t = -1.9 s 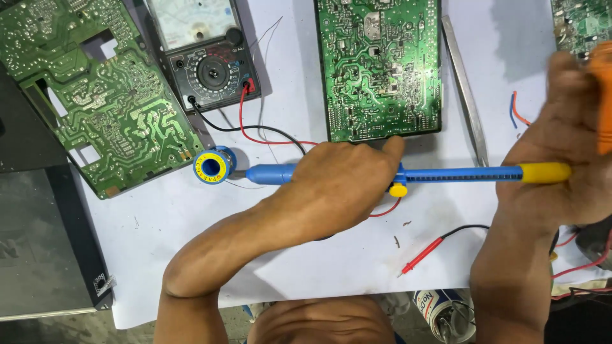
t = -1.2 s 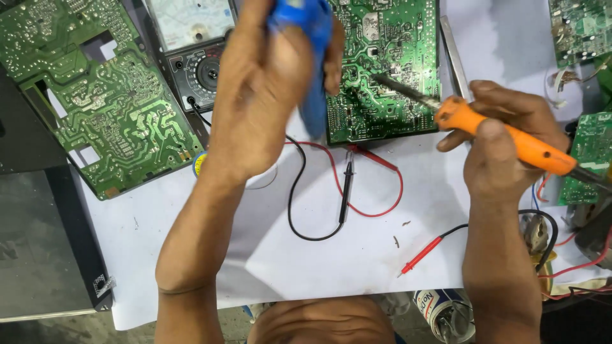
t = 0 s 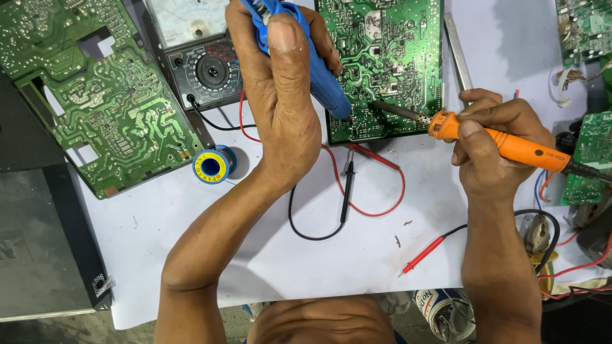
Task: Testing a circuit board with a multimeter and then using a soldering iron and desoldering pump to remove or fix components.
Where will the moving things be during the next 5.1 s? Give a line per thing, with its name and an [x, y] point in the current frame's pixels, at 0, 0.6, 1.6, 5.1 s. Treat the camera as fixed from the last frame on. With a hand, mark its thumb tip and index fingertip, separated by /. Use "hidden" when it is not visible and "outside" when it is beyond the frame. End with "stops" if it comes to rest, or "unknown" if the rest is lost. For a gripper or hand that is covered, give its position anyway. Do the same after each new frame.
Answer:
blue and yellow desoldering pump: [289, 33] [269, 33] [265, 32] [282, 85]
orange soldering iron: [480, 137] [473, 126] [472, 125] hidden
left hand: [279, 29]/[294, 11] [251, 39]/[273, 5] [242, 39]/outside [298, 116]/[299, 94]
right hand: [469, 122]/[474, 122] [461, 109]/[466, 117] [455, 109]/[461, 116] unknown

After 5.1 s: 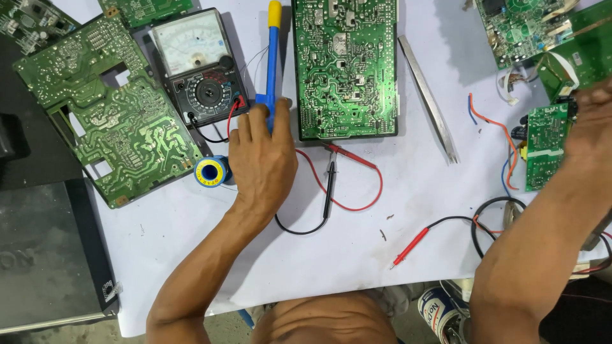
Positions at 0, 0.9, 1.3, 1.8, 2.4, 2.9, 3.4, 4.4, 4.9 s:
red multimeter probe: [351, 156] [389, 124] [392, 80] [388, 94] [378, 115] [381, 120] [389, 119] [394, 123] [392, 116]
black multimeter probe: [329, 190] [278, 172] [300, 105] [311, 111] [311, 114] [309, 111] [317, 114] [313, 111] [313, 110]
left hand: [285, 124]/[284, 105] [307, 152]/[306, 141] [325, 90]/[318, 81] [338, 101]/[330, 94] [338, 103]/[333, 98] [334, 101]/[330, 92] [345, 105]/[344, 99] [344, 106]/[340, 100] [339, 104]/[337, 97]

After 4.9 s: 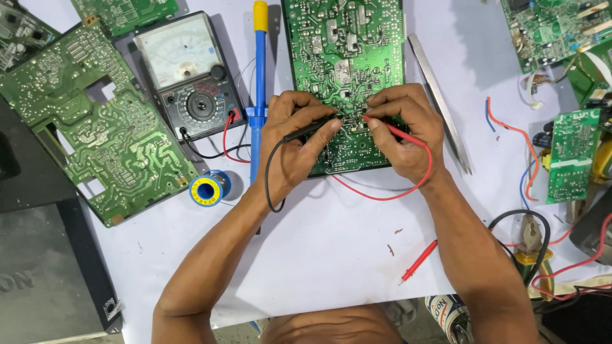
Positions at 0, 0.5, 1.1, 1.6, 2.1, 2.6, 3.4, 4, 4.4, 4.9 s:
red multimeter probe: [396, 132] [398, 132] [389, 129] [387, 126] [384, 128] [386, 129] [353, 152] [301, 165] [335, 168] [361, 158]
black multimeter probe: [309, 128] [307, 127] [310, 129] [309, 127] [315, 130] [316, 131] [301, 158] [296, 178] [312, 161] [319, 158]
long metal tweezers: [441, 103] [441, 103] [441, 103] [441, 103] [441, 103] [441, 103] [441, 103] [466, 67] [503, 112] [490, 114]
left hand: [338, 122]/[336, 112] [335, 117]/[333, 107] [336, 120]/[333, 108] [333, 116]/[332, 104] [338, 119]/[335, 108] [340, 120]/[338, 108] [328, 126]/[333, 107] [318, 117]/[325, 99] [331, 122]/[333, 104] [331, 123]/[334, 108]
right hand: [371, 118]/[370, 113] [370, 117]/[370, 111] [362, 116]/[363, 107] [364, 111]/[366, 103] [362, 116]/[363, 104] [364, 116]/[362, 106] [403, 110]/[408, 96] [455, 84]/[487, 73] [476, 119]/[472, 101] [387, 134]/[391, 125]

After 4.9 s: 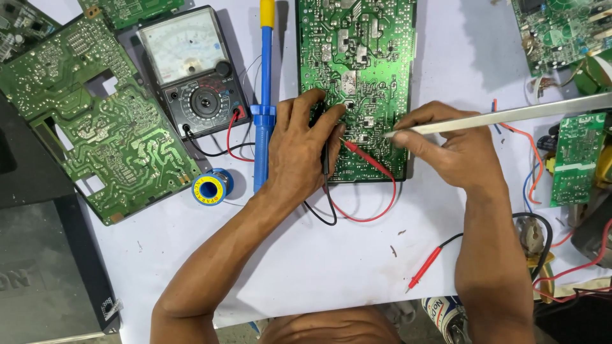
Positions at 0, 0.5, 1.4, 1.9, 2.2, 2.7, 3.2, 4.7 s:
long metal tweezers: [502, 117] [464, 138] [475, 138] [465, 149] [480, 140] [477, 147] [470, 153] [469, 156]
right hand: [396, 134]/[400, 125] [380, 95]/[385, 89] [377, 106]/[378, 103] [379, 107]/[380, 104] [379, 111]/[380, 110] [379, 111]/[379, 111] [375, 117]/[375, 115] [375, 120]/[376, 118]

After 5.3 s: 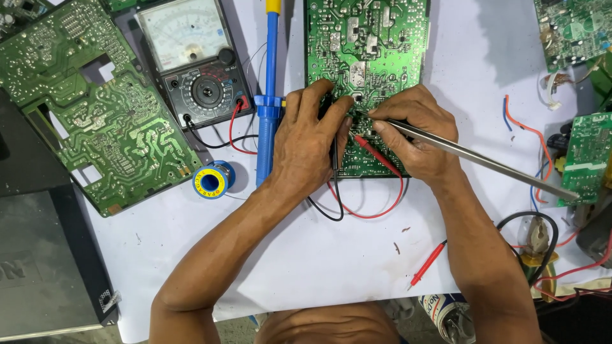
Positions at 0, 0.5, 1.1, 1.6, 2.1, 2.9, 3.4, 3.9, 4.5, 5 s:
long metal tweezers: [476, 158] [487, 155] [489, 154] [494, 144] [475, 158] [485, 150] [484, 149] [493, 142] [477, 164] [490, 153]
right hand: [374, 120]/[374, 115] [379, 121]/[379, 117] [373, 125]/[375, 123] [375, 129]/[378, 129] [369, 134]/[368, 129] [372, 135]/[370, 128] [373, 132]/[370, 125] [375, 140]/[372, 133] [363, 137]/[363, 133] [377, 131]/[379, 130]

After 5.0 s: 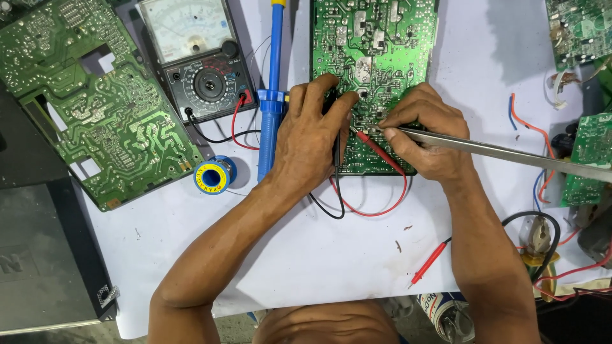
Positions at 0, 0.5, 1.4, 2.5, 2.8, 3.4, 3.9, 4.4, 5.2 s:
long metal tweezers: [497, 152] [503, 146] [501, 154] [498, 158] [491, 167] [499, 157] [501, 155] [502, 160] [494, 154]

